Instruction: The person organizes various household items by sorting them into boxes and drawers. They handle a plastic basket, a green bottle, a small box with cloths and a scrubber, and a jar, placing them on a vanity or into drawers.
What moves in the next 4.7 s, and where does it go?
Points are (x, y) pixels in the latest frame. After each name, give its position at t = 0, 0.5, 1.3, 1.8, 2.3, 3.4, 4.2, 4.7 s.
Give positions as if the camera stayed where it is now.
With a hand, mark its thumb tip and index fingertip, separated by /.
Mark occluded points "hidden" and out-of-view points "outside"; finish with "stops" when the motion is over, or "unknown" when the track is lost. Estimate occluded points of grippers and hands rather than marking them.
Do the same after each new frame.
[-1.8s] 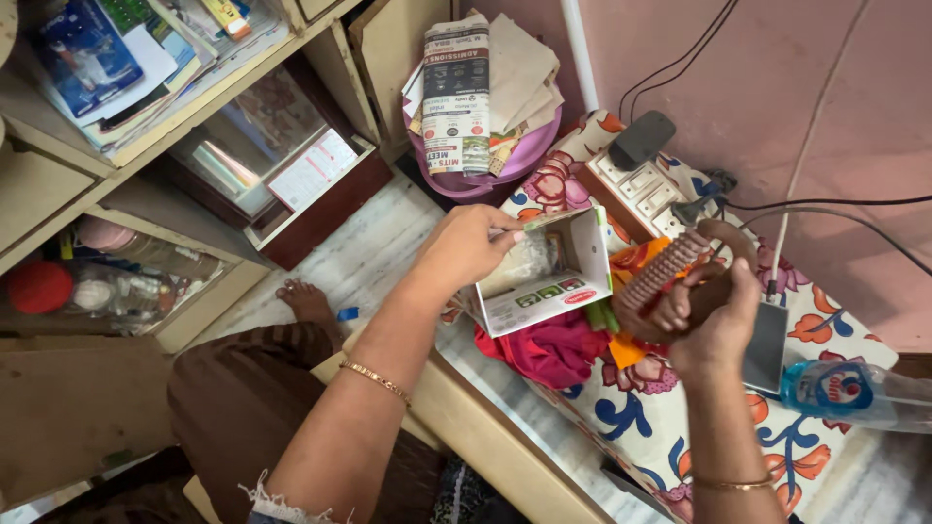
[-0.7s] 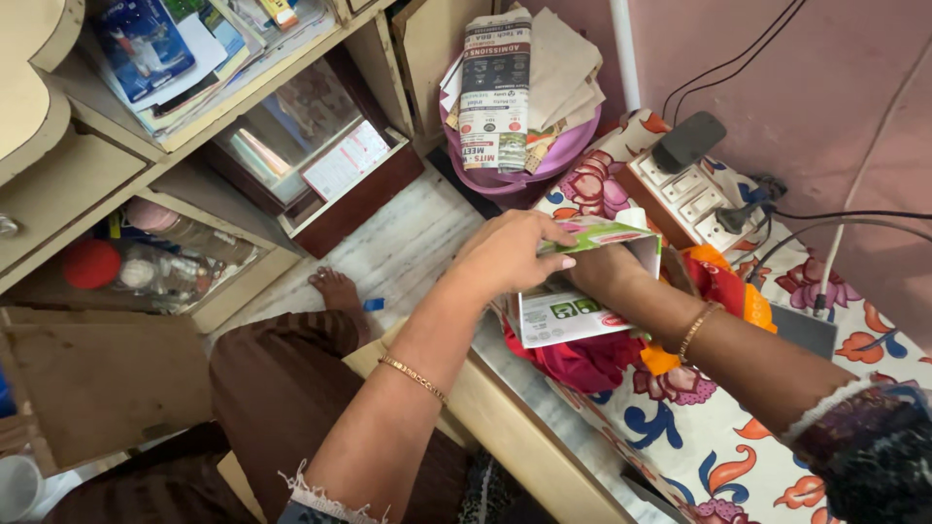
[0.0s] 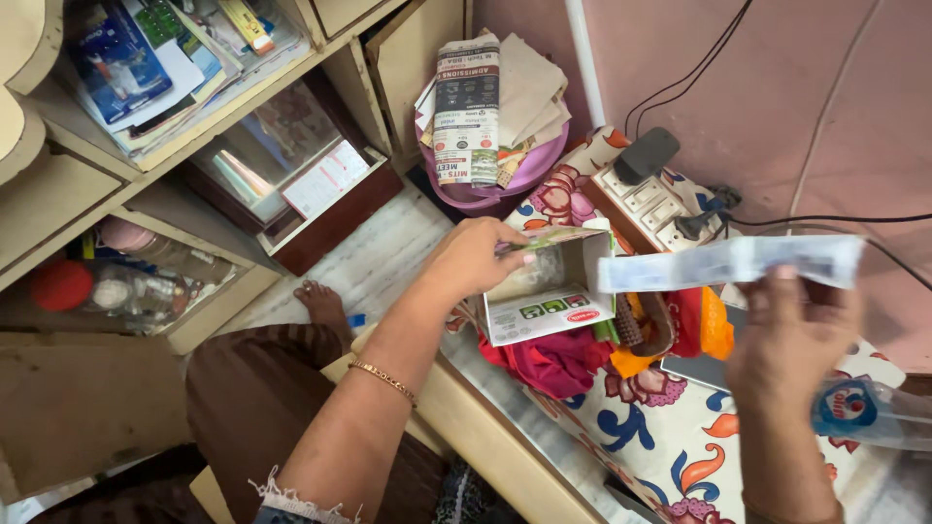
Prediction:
green and white cardboard box: (548, 285) (539, 271) (510, 266) (498, 225) outside outside outside outside
strip of sachets: (728, 263) (675, 204) (435, 260) (305, 281) outside outside hidden hidden
left hand: (528, 262)/(527, 241) (512, 248)/(497, 202) (439, 210)/(438, 170) (267, 243)/(253, 209) outside outside outside outside
right hand: (779, 261)/(803, 253) (730, 199)/(747, 192) (497, 245)/(499, 201) (542, 250)/(531, 230) (147, 236)/(140, 213) outside outside outside

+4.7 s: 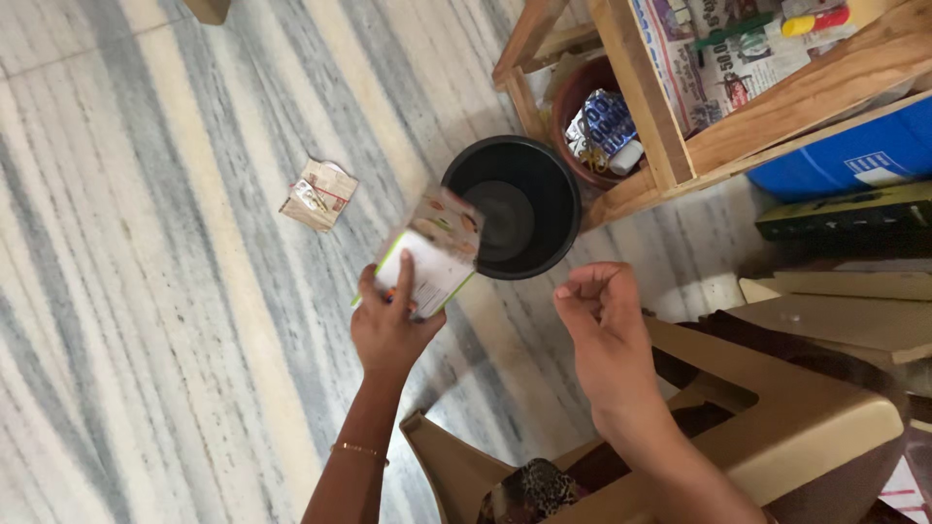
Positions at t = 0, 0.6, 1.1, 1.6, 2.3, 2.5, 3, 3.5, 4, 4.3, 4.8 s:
green and white cardboard box: (425, 259) (428, 282) (731, 217) outside outside outside outside outside outside outside outside
strip of sachets: hidden hidden (496, 309) outside outside stops
left hand: (435, 311)/(412, 249) (438, 329)/(412, 251) (571, 252)/(597, 220) unknown
right hand: (563, 295)/(574, 280) (568, 289)/(578, 280) (788, 436)/(883, 386) outside outside outside outside outside outside outside outside

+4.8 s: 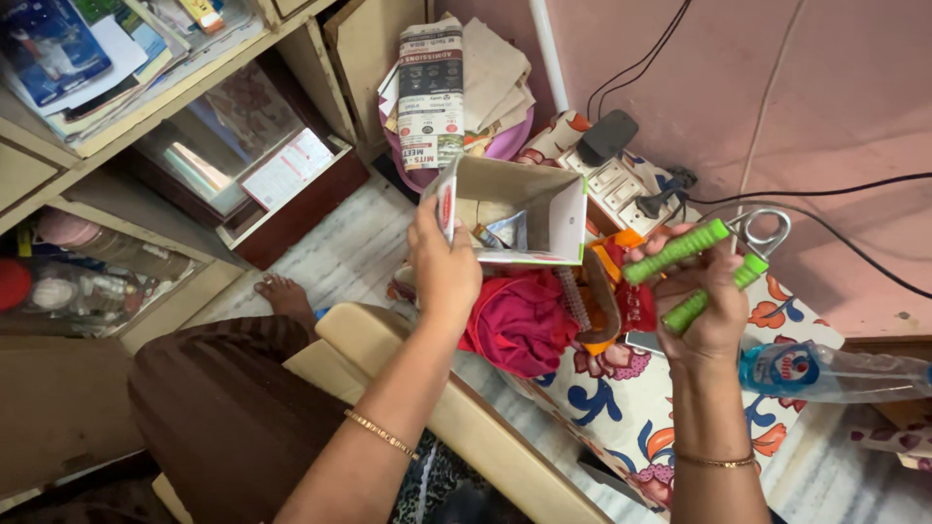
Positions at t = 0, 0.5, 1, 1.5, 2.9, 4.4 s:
brown roller massager: (590, 297) (590, 297) (590, 297) (590, 297) (668, 274) (587, 260)
green hand grip exerciser: (706, 262) (633, 260) (599, 253) (482, 227) (520, 240) (520, 240)
left hand: (460, 224)/(431, 193) (465, 224)/(439, 192) (470, 226)/(448, 193) (469, 227)/(449, 197) (501, 229)/(457, 208) (534, 244)/(566, 225)
right hand: (741, 257)/(679, 237) (626, 265)/(611, 240) (579, 276)/(587, 228) (491, 249)/(508, 225) (742, 229)/(691, 222) (632, 231)/(606, 242)

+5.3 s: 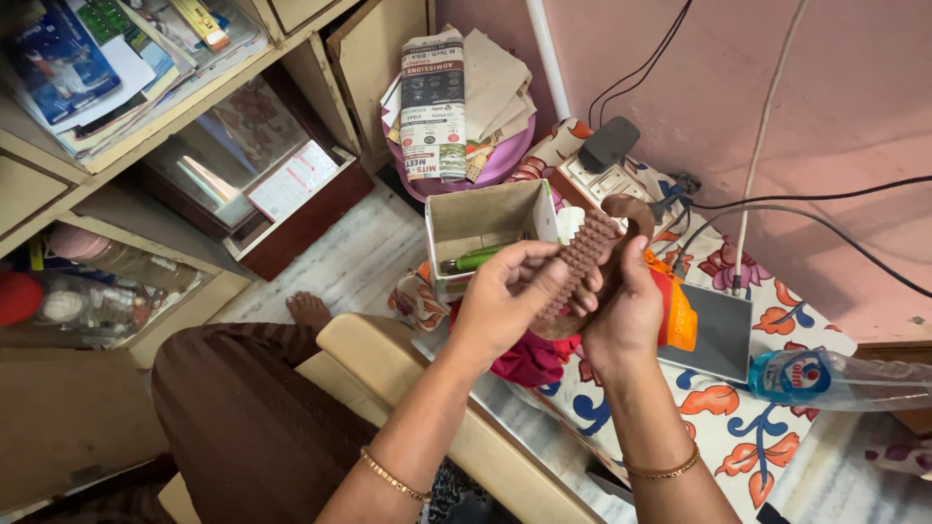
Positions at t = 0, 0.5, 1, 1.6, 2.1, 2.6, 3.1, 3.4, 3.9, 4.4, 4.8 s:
brown roller massager: (590, 265) (583, 271) (502, 225) (491, 232) (474, 223) (462, 256) stops
orange and red cloth: (671, 306) (671, 306) (671, 306) (671, 306) (671, 306) (613, 299) (668, 255) (595, 146) (462, 244) (497, 232) (501, 234)
small white plug-in device: (569, 223) (569, 223) (569, 223) (569, 223) (569, 223) (569, 223) (569, 223) (569, 223) (569, 223) (559, 231) (606, 214)
left hand: (554, 271)/(563, 260) (475, 245)/(467, 226) (472, 270)/(444, 250) (465, 270)/(443, 252) (466, 267)/(440, 252) (473, 261)/(445, 246) (477, 261)/(440, 241) (471, 263)/(436, 240) (476, 280)/(460, 245) (532, 276)/(533, 226) (495, 236)/(498, 210)
right hand: (646, 236)/(604, 254) (643, 237)/(606, 261) (523, 231)/(530, 198) (501, 235)/(486, 215) (490, 234)/(481, 211) (613, 296)/(634, 247) (705, 271)/(714, 241) (604, 208)/(632, 187) (484, 257)/(473, 228) (555, 250)/(563, 217) (607, 231)/(647, 191)

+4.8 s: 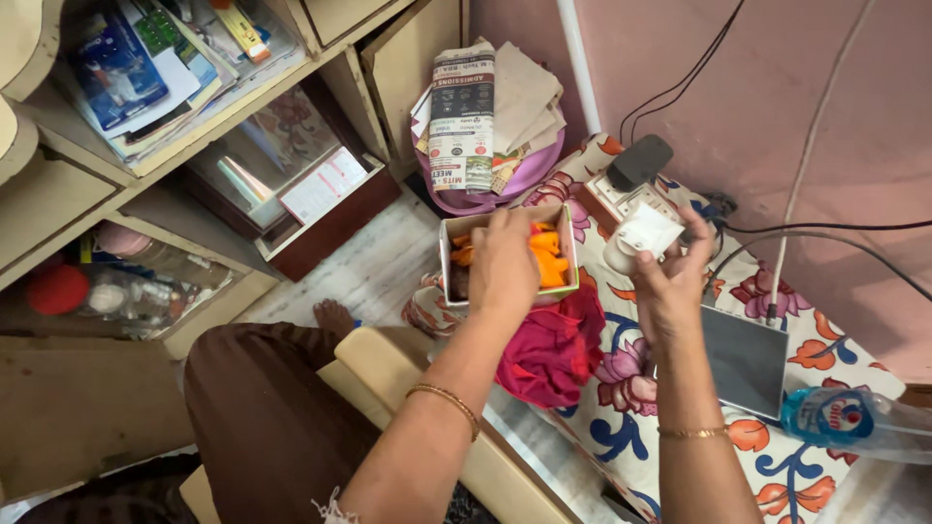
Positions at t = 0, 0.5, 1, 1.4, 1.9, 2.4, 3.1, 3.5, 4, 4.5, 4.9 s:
green and white cardboard box: (508, 259) (515, 268) (515, 259) (517, 259) (515, 263) (462, 192) (248, 159) outside outside outside outside
orange and red cloth: (536, 255) (501, 226) (502, 238) (493, 249) (485, 267) outside stops
small white plug-in device: (642, 237) (533, 259) (269, 208) outside outside stops
left hand: (526, 253)/(530, 226) (469, 234)/(463, 220) (538, 274)/(541, 230) (534, 278)/(524, 240) (530, 322)/(498, 227) (423, 265)/(373, 202) (155, 160)/(18, 66) (51, 245)/outside (59, 272)/outside outside outside
right hand: (641, 253)/(684, 214) (533, 287)/(548, 251) (555, 280)/(555, 258) (551, 268)/(563, 243) (551, 302)/(566, 287) (528, 263)/(541, 232) (284, 258)/(366, 117) (111, 181)/(126, 4) outside outside (19, 29)/outside

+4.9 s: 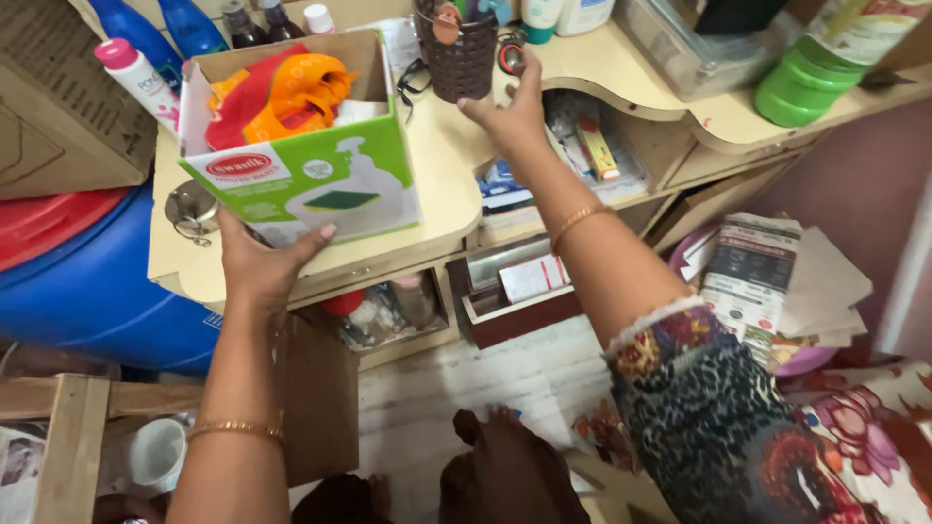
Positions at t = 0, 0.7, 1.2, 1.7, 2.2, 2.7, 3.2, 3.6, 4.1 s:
green and white cardboard box: (303, 143) (352, 148) (285, 243) (518, 156) (449, 42) (451, 51) (495, 43) (491, 43) (485, 44)
brown plastic basket of combs: (457, 48) (472, 86) (369, 106) (344, 152) stops
small red padlock: (511, 55) (511, 55) hidden hidden hidden hidden (595, 53) (606, 53) (609, 50)
left hand: (331, 230)/(265, 182) (363, 244)/(282, 182) (331, 361)/(292, 303) (505, 266)/(406, 191) (499, 105)/(392, 93) (489, 121)/(391, 100) (490, 92)/(433, 76) (480, 71)/(427, 65) (472, 62)/(419, 56)
right hand: (463, 107)/(522, 50) (449, 132)/(480, 94) (393, 160)/(408, 121) (647, 170)/(563, 156) (511, 81)/(524, 49) (521, 82)/(520, 68) (599, 71)/(599, 37) (596, 77)/(609, 68) (598, 76)/(612, 57)

